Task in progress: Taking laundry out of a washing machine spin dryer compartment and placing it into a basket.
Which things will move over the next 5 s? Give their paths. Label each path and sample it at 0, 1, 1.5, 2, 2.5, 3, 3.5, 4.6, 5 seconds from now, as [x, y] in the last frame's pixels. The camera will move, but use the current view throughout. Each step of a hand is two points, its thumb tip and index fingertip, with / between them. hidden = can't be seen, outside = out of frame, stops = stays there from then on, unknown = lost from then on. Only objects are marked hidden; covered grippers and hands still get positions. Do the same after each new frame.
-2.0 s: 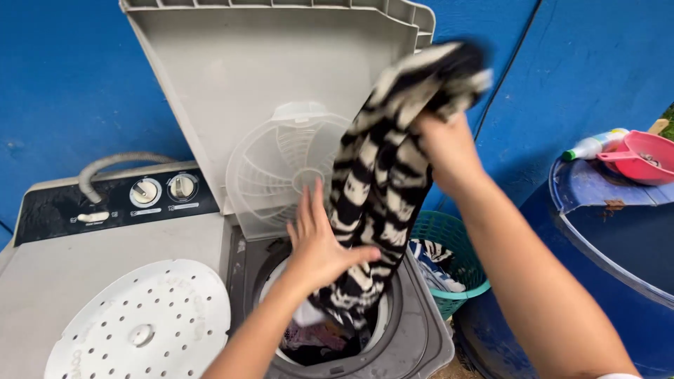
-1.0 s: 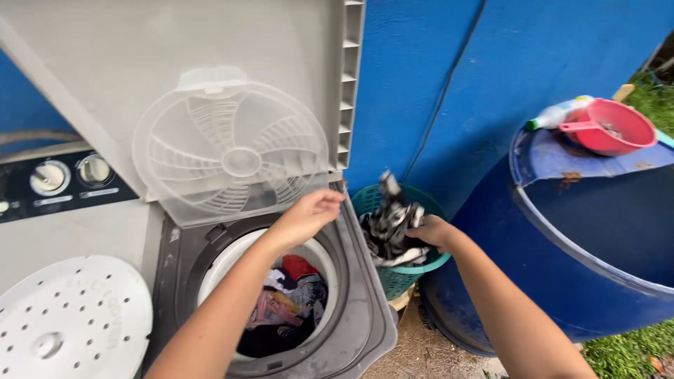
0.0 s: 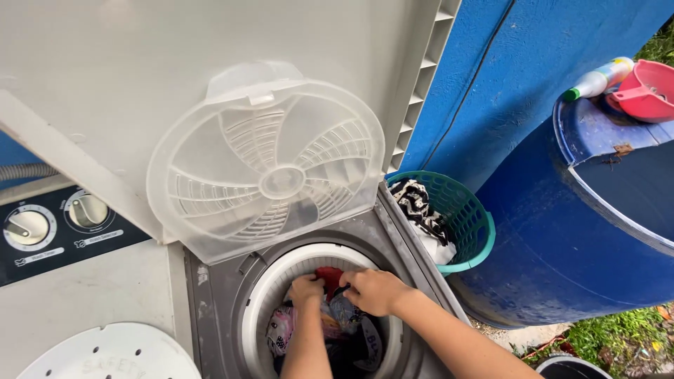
navy and white patterned garment with red trim: [321, 290] [341, 257] [336, 281] [324, 297] [318, 263] [341, 300] [381, 271] [389, 263] [377, 280]
left hand: [322, 281]/[314, 275] [266, 252]/[269, 260] [261, 250]/[265, 242] [231, 273]/[263, 243] [287, 271]/[254, 225] [310, 272]/[313, 257] [339, 273]/[344, 265] [348, 257]/[339, 264] [311, 238]/[299, 228]
right hand: [345, 295]/[343, 286] [401, 207]/[383, 208] [373, 240]/[389, 233] [382, 223]/[399, 197] [353, 262]/[328, 250] [361, 247]/[353, 236] [382, 238]/[353, 249] [398, 220]/[371, 243] [423, 224]/[409, 242]

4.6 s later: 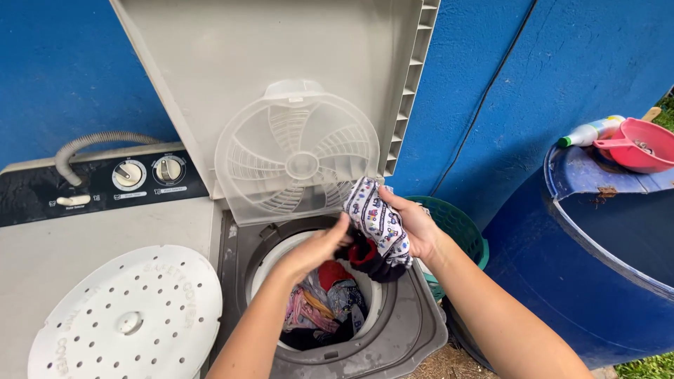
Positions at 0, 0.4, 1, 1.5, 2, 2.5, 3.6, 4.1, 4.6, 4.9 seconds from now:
navy and white patterned garment with red trim: [377, 232] [368, 252] [387, 248] [386, 219] [458, 194] [438, 253] stops
blue patterned shorts: [343, 297] [343, 297] [343, 297] [343, 297] [343, 297] [343, 297] [320, 252] [293, 226] [332, 244] [348, 260]
left hand: [347, 221]/[341, 235] [321, 195]/[315, 191] [372, 241]/[360, 229] [360, 171]/[355, 165] [484, 125]/[487, 99] [336, 289]/[338, 278] [313, 203]/[314, 196] [286, 169]/[299, 156] [304, 227]/[294, 209] [337, 243]/[315, 226]
right hand: [382, 190]/[362, 202] [404, 202]/[395, 220] [401, 208]/[388, 216] [433, 188]/[440, 202] [492, 138]/[492, 125] [431, 207]/[435, 187] [328, 249]/[335, 243] [325, 252]/[333, 225] [338, 219]/[332, 230] [337, 213]/[334, 226]

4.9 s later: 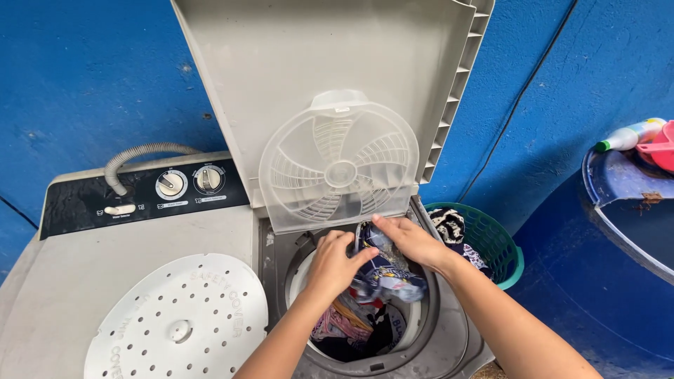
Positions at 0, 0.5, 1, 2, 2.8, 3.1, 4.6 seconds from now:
blue patterned shorts: [383, 268] [363, 269] [387, 278] [395, 251] [329, 289] [344, 281] [487, 214]
left hand: [375, 252]/[351, 235] [360, 259]/[355, 244] [353, 227]/[362, 228] [356, 253]/[351, 244] [350, 233]/[353, 208] [334, 231]/[334, 202] [355, 277]/[354, 271]
right hand: [375, 222]/[369, 234] [383, 234]/[383, 227] [382, 253]/[388, 227] [414, 213]/[391, 220] [342, 263]/[338, 252] [379, 256]/[372, 233] [512, 153]/[523, 140]

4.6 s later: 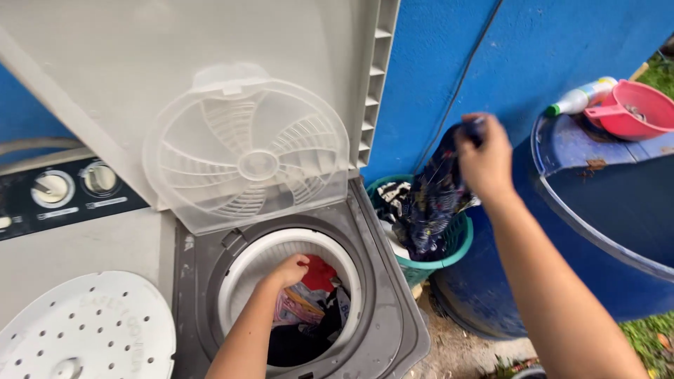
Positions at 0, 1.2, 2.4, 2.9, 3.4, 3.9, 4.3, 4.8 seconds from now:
blue patterned shorts: [437, 198] [423, 256] stops
red garment with white print: [319, 273] [315, 280] [284, 259] [323, 278] [294, 273] [324, 272] [317, 265] [276, 290]
left hand: [308, 268]/[308, 261] [316, 253]/[316, 255] [167, 210]/[190, 211] [318, 280]/[291, 250] [246, 231]/[247, 215] [285, 247]/[302, 253] [242, 233]/[241, 229] [281, 238]/[263, 205]
right hand: [458, 133]/[469, 117] [326, 267]/[324, 247] [360, 200]/[347, 212] [332, 204]/[316, 221] [321, 241]/[318, 243] [329, 210]/[302, 230] [351, 204]/[359, 211] [288, 205]/[277, 204]

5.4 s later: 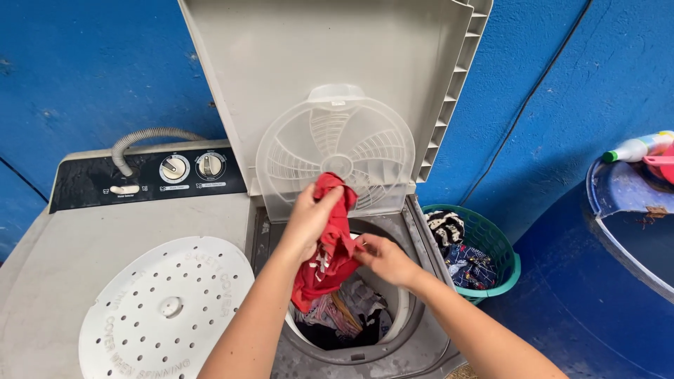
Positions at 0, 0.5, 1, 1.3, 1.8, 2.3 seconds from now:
red garment with white print: [326, 247] [377, 260] [350, 281] [352, 275] [347, 245] [367, 240]
left hand: [338, 188]/[337, 185] [368, 236]/[363, 239] [352, 213]/[361, 207] [369, 226]/[374, 209] [312, 215]/[303, 202] [372, 245]/[344, 198]
right hand: [355, 255]/[350, 253] [373, 204]/[361, 204] [395, 219]/[392, 224] [342, 252]/[334, 254] [400, 171]/[398, 172] [387, 195]/[378, 189]

